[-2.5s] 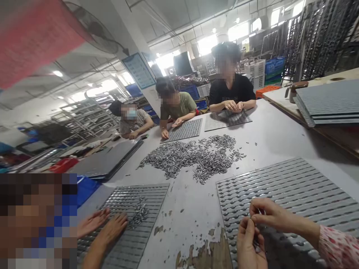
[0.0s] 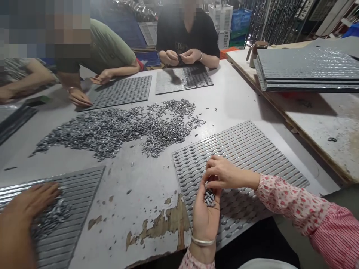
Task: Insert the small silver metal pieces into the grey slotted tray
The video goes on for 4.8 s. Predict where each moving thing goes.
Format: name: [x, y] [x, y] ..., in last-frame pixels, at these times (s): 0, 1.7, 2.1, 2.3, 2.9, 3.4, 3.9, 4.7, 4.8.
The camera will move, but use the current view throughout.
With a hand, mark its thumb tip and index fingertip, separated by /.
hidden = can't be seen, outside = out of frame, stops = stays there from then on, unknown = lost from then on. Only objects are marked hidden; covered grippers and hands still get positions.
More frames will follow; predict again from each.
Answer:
handful of small silver metal pieces: [209, 197] hidden hidden hidden [201, 196] [197, 192] [196, 197] [198, 193] [197, 197]

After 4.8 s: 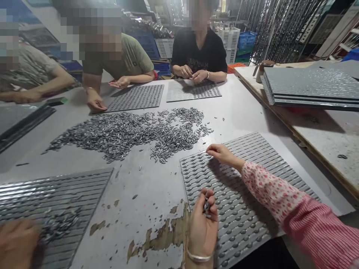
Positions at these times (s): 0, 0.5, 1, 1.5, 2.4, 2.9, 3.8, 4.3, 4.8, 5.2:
handful of small silver metal pieces: [206, 207] [206, 207] [212, 209] [212, 206] [214, 205] [214, 206] [212, 206] [213, 208] [213, 207] [209, 208]
left hand: [203, 196]/[205, 190] [203, 198]/[205, 193] [207, 194]/[209, 192] [209, 197]/[210, 191] [205, 195]/[207, 184] [212, 196]/[215, 190] [208, 196]/[211, 187] [210, 198]/[211, 190] [205, 192]/[210, 185] [203, 195]/[207, 190]
right hand: [208, 153]/[207, 155] [207, 150]/[206, 152] [213, 198]/[211, 193] [217, 153]/[218, 156] [216, 198]/[218, 198] [216, 152]/[217, 154] [215, 157]/[214, 158] [216, 150]/[214, 151] [212, 197]/[211, 193] [209, 179]/[211, 183]

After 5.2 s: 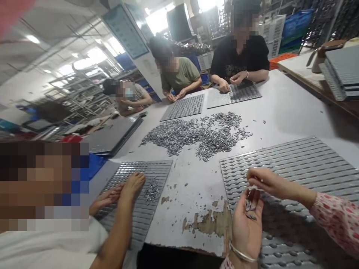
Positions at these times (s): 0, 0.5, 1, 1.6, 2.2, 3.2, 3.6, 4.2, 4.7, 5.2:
handful of small silver metal pieces: [250, 208] [247, 207] [253, 209] [255, 209] [257, 211] [262, 215] [258, 208] [260, 208] [260, 207] [257, 206]
left hand: [243, 194]/[247, 190] [242, 197]/[244, 190] [249, 198]/[251, 190] [247, 194]/[252, 185] [254, 200]/[256, 197] [259, 197]/[258, 196] [253, 198]/[254, 189] [256, 198]/[257, 193] [256, 192]/[259, 188] [254, 197]/[256, 190]
right hand: [249, 180]/[252, 185] [256, 150]/[256, 152] [253, 149]/[254, 150] [257, 202]/[254, 201] [265, 156]/[267, 157] [265, 182]/[264, 182] [265, 159]/[265, 159] [266, 154]/[263, 154] [263, 185]/[261, 186] [263, 150]/[261, 151]

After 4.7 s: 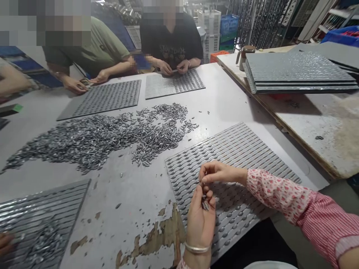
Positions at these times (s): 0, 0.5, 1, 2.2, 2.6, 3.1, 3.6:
handful of small silver metal pieces: [205, 201] [203, 201] [203, 202] [202, 204] [203, 202] [173, 197] hidden
left hand: [200, 187]/[203, 183] [199, 193]/[201, 184] [200, 194]/[200, 183] [199, 193]/[200, 189] [198, 193]/[200, 187] [172, 186]/[172, 184] [140, 150]/[137, 150]
right hand: [203, 180]/[204, 180] [208, 142]/[207, 143] [211, 141]/[211, 142] [208, 140]/[206, 140] [208, 139]/[207, 140] [207, 140]/[207, 140] [209, 139]/[209, 141]

